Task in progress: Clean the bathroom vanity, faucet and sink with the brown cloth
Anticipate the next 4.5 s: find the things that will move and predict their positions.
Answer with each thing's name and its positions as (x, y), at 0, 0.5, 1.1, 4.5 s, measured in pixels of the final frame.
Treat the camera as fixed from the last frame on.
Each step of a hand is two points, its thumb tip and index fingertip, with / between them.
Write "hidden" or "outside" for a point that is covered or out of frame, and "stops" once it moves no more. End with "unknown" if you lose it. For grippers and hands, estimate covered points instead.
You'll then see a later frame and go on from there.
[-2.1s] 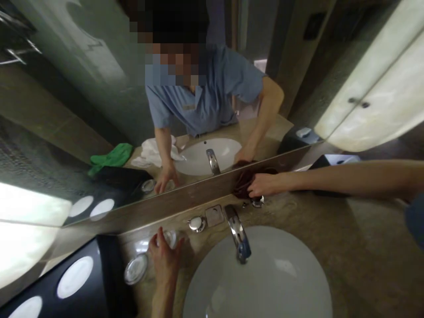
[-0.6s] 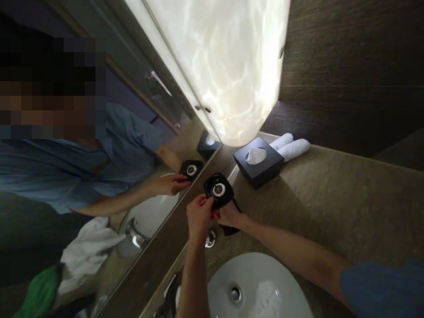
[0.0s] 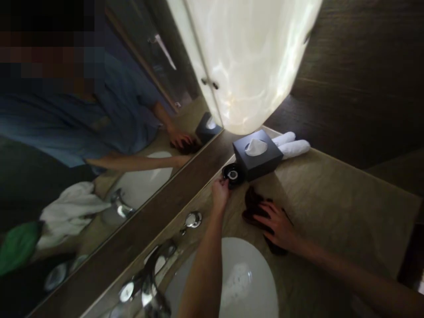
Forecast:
dark brown cloth: (264, 218) (195, 226) (188, 225) outside
left hand: (227, 183)/(225, 183) outside outside unknown
right hand: (265, 223)/(255, 214) (187, 229)/(179, 225) (186, 227)/(174, 224) outside

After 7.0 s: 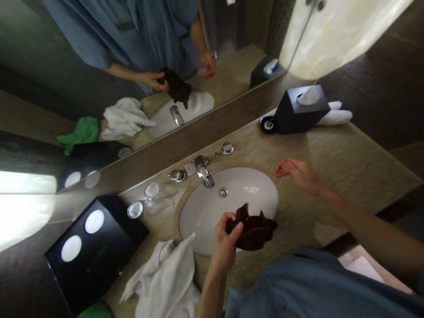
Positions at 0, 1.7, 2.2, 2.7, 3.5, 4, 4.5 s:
dark brown cloth: (252, 230) hidden (301, 184) (228, 152) (233, 165) (191, 181) (211, 155)

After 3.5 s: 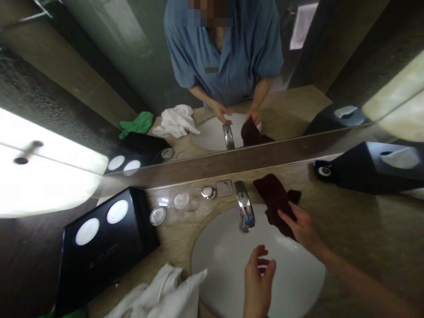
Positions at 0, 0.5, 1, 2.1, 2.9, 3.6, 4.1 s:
dark brown cloth: (278, 203) (220, 201) (255, 183) (257, 220) (232, 284) (286, 239) (290, 258)
left hand: (272, 257)/(263, 245) (218, 224)/(216, 217) (230, 253)/(227, 242) (174, 295)/(160, 286) outside/(174, 296) (176, 316)/(173, 298) (177, 314)/(158, 295)
right hand: (274, 201)/(271, 196) (216, 198)/(222, 187) (257, 171)/(250, 172) (251, 221)/(263, 213) (226, 281)/(215, 266) (289, 247)/(272, 231) (297, 254)/(277, 253)

